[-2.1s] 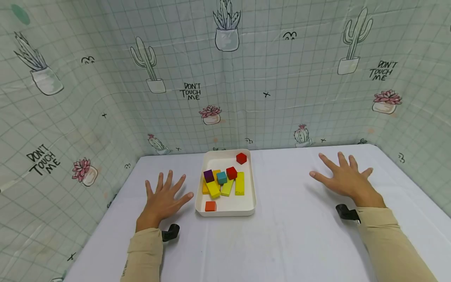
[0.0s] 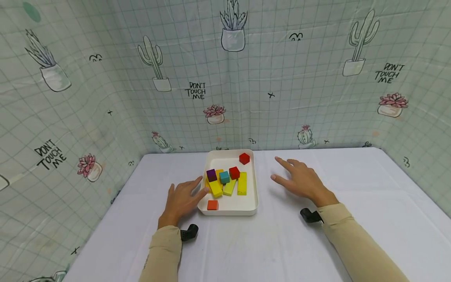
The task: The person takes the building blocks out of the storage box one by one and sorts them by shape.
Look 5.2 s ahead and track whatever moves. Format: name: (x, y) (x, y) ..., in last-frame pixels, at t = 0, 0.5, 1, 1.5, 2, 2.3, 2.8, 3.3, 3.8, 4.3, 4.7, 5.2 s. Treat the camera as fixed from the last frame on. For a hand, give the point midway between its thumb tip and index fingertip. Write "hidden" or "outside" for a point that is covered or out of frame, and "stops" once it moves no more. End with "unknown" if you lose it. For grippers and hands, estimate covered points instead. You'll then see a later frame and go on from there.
right hand: (275, 166) (266, 164) (257, 161) (250, 158) (243, 159) (240, 160) (237, 164) (237, 167) stops

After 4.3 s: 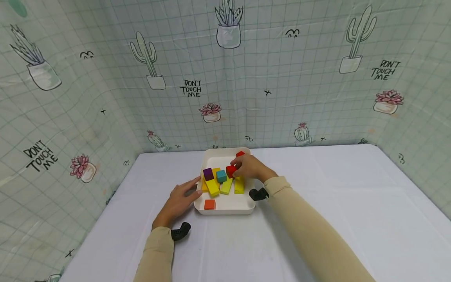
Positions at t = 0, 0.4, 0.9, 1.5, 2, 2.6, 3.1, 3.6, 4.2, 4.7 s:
red cube: (230, 171) (230, 171) (231, 171) (234, 163) (239, 161) (252, 159) (260, 159) (268, 161) (273, 164) (272, 165)
right hand: (234, 170) (234, 171) (234, 169) (236, 162) (241, 159) (253, 156) (262, 156) (269, 158) (275, 161) (275, 162)

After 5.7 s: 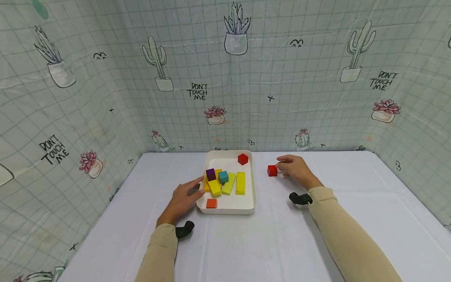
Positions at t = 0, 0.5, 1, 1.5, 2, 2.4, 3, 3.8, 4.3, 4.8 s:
teal cube: (223, 177) (223, 177) (223, 177) (223, 177) (223, 177) (223, 177) (223, 178) (225, 174) (239, 165) (256, 162)
right hand: (277, 162) (264, 157) (245, 159) (233, 164) (227, 167) (228, 171) (226, 173) (229, 172) (242, 164) (259, 160)

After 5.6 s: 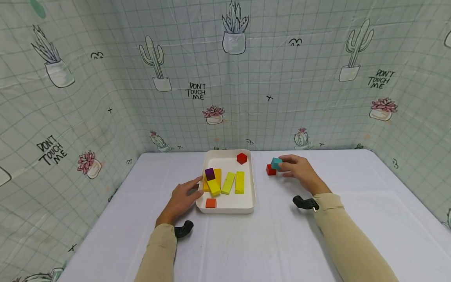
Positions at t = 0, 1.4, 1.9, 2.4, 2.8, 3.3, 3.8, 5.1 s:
right hand: (279, 161) (283, 167) (283, 166) (282, 168) (281, 161) (261, 158) (237, 160) (214, 172)

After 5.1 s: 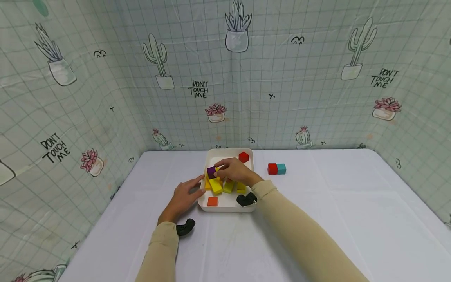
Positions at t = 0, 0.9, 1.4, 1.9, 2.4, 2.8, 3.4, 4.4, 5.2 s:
purple cube: (211, 172) (212, 172) (223, 166) (242, 160) (261, 159) (276, 159) (290, 163) (290, 168) (290, 168)
right hand: (217, 170) (217, 171) (226, 165) (245, 157) (264, 157) (278, 155) (294, 159) (291, 156) (259, 149)

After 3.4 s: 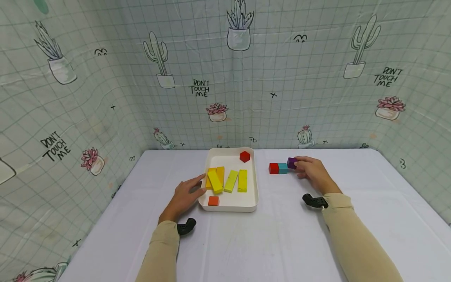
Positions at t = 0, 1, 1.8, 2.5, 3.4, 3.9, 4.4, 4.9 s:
red hexagonal block: (245, 157) (245, 157) (245, 157) (245, 157) (241, 157) (240, 158) (243, 151) (253, 151)
right hand: (295, 159) (293, 155) (260, 148) (246, 150) (242, 156) (243, 156) (245, 148) (255, 147)

